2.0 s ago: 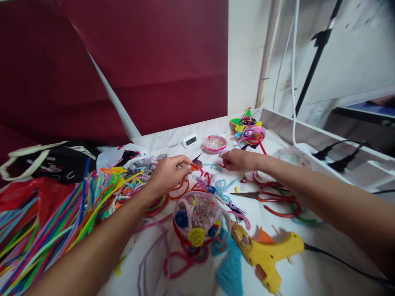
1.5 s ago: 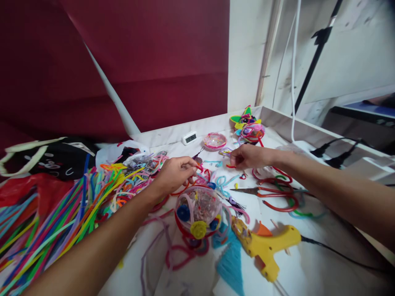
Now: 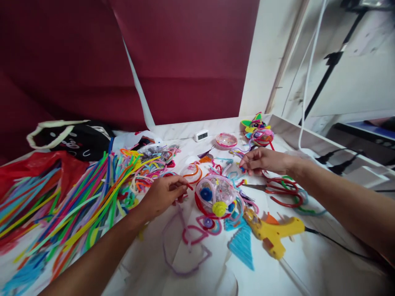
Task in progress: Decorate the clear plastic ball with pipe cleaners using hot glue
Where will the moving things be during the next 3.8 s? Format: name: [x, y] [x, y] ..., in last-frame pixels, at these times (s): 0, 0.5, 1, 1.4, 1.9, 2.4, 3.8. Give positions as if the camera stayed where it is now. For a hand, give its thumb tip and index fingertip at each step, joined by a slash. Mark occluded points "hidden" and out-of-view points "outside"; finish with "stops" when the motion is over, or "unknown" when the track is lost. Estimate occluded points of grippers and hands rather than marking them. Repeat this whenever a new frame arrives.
short red pipe cleaner piece: [189, 187] [194, 205] [198, 216] [195, 213] [195, 213] [192, 214] [189, 204]
short red pipe cleaner piece: [243, 169] [217, 181] [198, 184] [206, 180] [235, 192] [254, 201] [257, 196]
left hand: [188, 188]/[189, 189] [191, 206]/[195, 208] [193, 216]/[199, 218] [191, 212]/[195, 215] [190, 212]/[195, 212] [188, 212]/[193, 214] [186, 202]/[188, 205]
right hand: [243, 169]/[242, 170] [221, 184]/[218, 185] [205, 183]/[201, 188] [209, 181]/[208, 183] [239, 193]/[239, 190] [256, 204]/[255, 200] [261, 194]/[255, 199]

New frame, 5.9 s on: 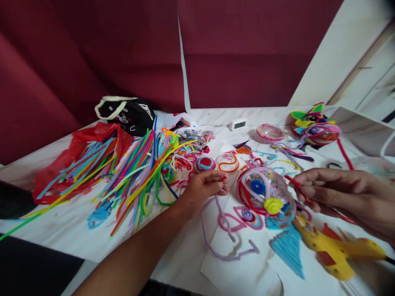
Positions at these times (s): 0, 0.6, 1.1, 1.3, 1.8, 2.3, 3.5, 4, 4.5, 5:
short red pipe cleaner piece: [223, 179] [225, 180] [230, 194] [232, 198] hidden hidden hidden hidden [227, 197] [227, 197]
small pink pipe cleaner piece: hidden hidden hidden hidden hidden hidden [190, 170] [216, 152] [252, 158] [271, 162]
left hand: [226, 184]/[226, 176] [225, 182]/[224, 180] [227, 193]/[231, 194] [228, 195]/[231, 198] [228, 203]/[225, 207] [230, 205]/[227, 208] [229, 204]/[226, 208] [229, 202]/[226, 207] [200, 161]/[205, 160] [210, 145]/[206, 142]
right hand: [306, 192]/[295, 187] [304, 185]/[299, 184] [279, 163]/[271, 164] [239, 153]/[233, 155] [210, 153]/[205, 155] [197, 156]/[196, 161] [195, 171]/[190, 169] [219, 157]/[219, 156] [253, 160]/[253, 161] [277, 171]/[272, 172]

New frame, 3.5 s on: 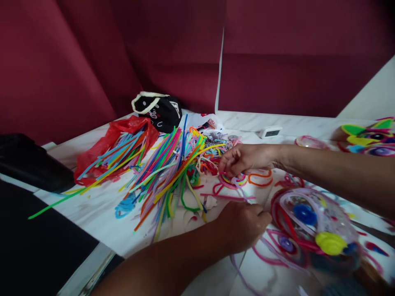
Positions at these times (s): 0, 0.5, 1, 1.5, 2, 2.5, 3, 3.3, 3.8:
small pink pipe cleaner piece: [223, 176] [259, 161] [305, 176] [341, 187] [369, 192] outside outside outside [371, 231]
dark purple tassel: hidden hidden hidden hidden [244, 138] [258, 147] [249, 199] [248, 200] hidden
left hand: [263, 223]/[259, 227] [265, 221]/[260, 225] [233, 168]/[237, 167] [238, 150]/[233, 146] [239, 133]/[234, 133] [251, 145]/[248, 144] [249, 165]/[248, 163] [248, 188]/[252, 188] [257, 199]/[253, 201]
right hand: [230, 178]/[222, 175] [263, 168]/[262, 166] [309, 179]/[305, 179] [354, 200]/[339, 199] [388, 211]/[356, 202] outside outside outside/[393, 242] [385, 240]/[370, 236]

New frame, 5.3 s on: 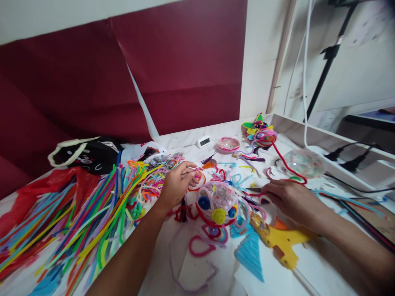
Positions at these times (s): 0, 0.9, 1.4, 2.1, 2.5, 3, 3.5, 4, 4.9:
curled red pipe cleaner piece: hidden hidden hidden [250, 224] [236, 219] [238, 215] [239, 214] [235, 215] [233, 220]
left hand: [196, 173]/[197, 168] [194, 176]/[197, 175] [191, 183]/[196, 184] [244, 230]/[250, 219] [231, 221]/[237, 213] [237, 223]/[235, 221] [235, 220]/[234, 216] [229, 208]/[231, 212] [226, 217]/[230, 226]
right hand: [266, 192]/[262, 196] [280, 189]/[276, 192] [251, 192]/[254, 200] [250, 223]/[252, 227] [243, 226]/[240, 230] [238, 222]/[235, 219] [240, 229]/[240, 218] [241, 215]/[244, 215] [237, 223]/[238, 220]

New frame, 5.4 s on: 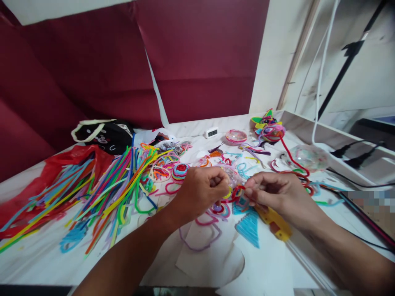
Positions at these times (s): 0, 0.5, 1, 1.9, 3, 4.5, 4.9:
decorated clear plastic ball: [227, 178] [227, 178] [227, 178] [229, 188] stops
curled red pipe cleaner piece: [238, 192] [235, 192] [223, 174] [222, 172] [226, 174] hidden hidden
left hand: [227, 184]/[230, 191] [228, 189]/[232, 197] [204, 170]/[207, 170] [227, 198]/[221, 170] [229, 196]/[225, 178] [222, 184]/[224, 183] [224, 185]/[226, 186]
right hand: [245, 196]/[247, 194] [243, 193]/[240, 194] [230, 175]/[233, 177] [226, 172]/[230, 174] [232, 174]/[230, 176] [234, 182]/[227, 182] [241, 185]/[233, 180]

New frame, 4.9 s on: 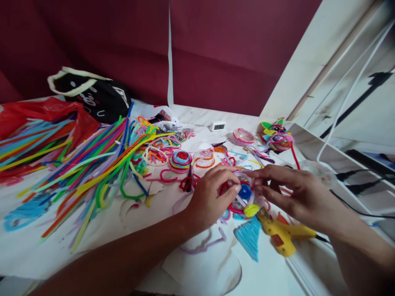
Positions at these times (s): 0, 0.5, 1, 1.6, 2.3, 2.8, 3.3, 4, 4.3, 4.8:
decorated clear plastic ball: [244, 192] [244, 191] [244, 191] [245, 190] [249, 189] [251, 189] [252, 189] [250, 190] stops
left hand: [238, 186]/[240, 187] [238, 186]/[241, 186] [236, 190]/[241, 186] [237, 192]/[241, 187] [240, 191]/[246, 184] [239, 195]/[246, 191] stops
right hand: [259, 189]/[249, 182] [254, 198]/[249, 190] [255, 197]/[250, 190] [256, 196]/[250, 188] [256, 195]/[250, 188] [258, 194]/[251, 186] [269, 192]/[262, 188] [265, 196]/[255, 191] [264, 198]/[250, 190] [268, 198]/[248, 190]

